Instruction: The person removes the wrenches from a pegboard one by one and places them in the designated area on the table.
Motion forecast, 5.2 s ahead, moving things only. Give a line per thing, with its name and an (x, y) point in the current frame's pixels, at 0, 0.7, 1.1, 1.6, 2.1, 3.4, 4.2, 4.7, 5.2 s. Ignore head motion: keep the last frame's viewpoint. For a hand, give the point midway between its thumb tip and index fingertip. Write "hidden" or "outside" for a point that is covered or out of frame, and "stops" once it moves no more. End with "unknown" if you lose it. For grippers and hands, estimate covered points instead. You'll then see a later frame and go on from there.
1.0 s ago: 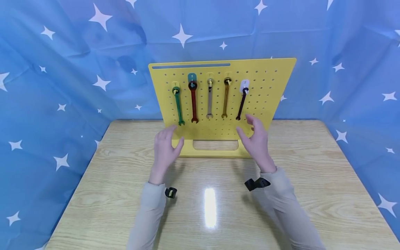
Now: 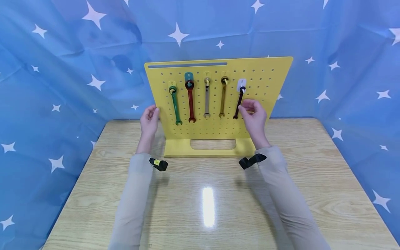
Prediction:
purple wrench: (239, 103) (238, 103) (237, 104) (238, 106) (240, 108) (243, 113) (250, 114) (264, 119) (277, 127)
right hand: (247, 104) (243, 103) (243, 103) (244, 105) (245, 107) (247, 110) (254, 112) (269, 116) (282, 124)

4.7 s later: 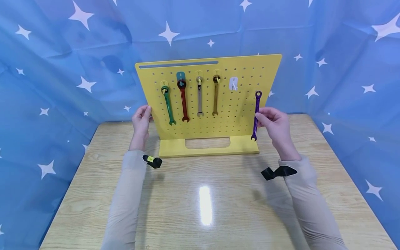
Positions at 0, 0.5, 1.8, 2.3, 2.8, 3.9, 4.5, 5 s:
purple wrench: (256, 116) (269, 124) (269, 155) (268, 158) (269, 161) stops
right hand: (261, 113) (273, 121) (274, 151) (273, 155) (273, 158) (274, 151) (266, 136) (253, 125)

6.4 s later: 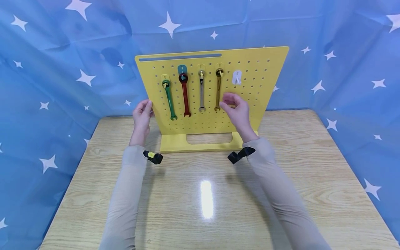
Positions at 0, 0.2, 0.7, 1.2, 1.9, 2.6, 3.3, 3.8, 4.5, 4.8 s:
gold wrench: (218, 90) (218, 90) (218, 90) (219, 91) (219, 92) (220, 95) (221, 97) (221, 98) stops
right hand: (227, 99) (225, 96) (223, 92) (224, 93) (224, 94) (225, 97) (226, 100) (227, 101) stops

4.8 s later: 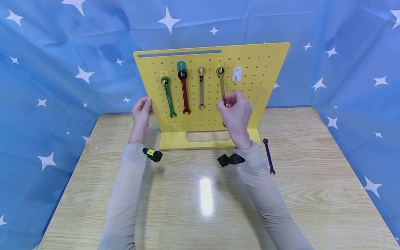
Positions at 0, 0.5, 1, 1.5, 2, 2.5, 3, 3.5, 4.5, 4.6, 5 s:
gold wrench: (223, 97) (220, 100) (220, 100) (223, 98) (224, 97) hidden (269, 110) (284, 127) (281, 154) stops
right hand: (229, 100) (227, 101) (225, 101) (227, 96) (229, 98) (251, 102) (275, 111) (287, 128) (285, 153) stops

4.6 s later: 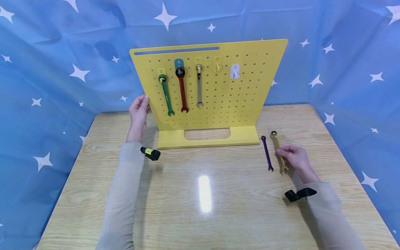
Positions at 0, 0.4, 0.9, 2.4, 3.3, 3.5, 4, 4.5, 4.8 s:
right hand: (282, 151) (282, 152) (283, 155) (259, 121) (226, 103) (219, 99) (209, 91) (204, 90) (202, 90)

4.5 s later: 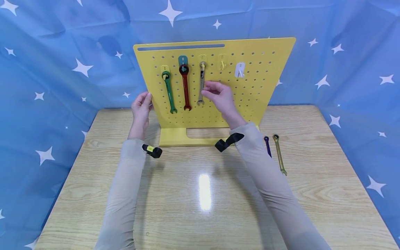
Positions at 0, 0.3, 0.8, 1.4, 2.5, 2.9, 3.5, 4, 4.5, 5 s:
silver wrench: (202, 84) (200, 84) (199, 84) (203, 84) (201, 87) (200, 92) (201, 95) (203, 94) (226, 94) (253, 97)
right hand: (208, 88) (206, 88) (205, 87) (206, 84) (205, 88) (205, 92) (205, 95) (208, 94) (230, 94) (257, 98)

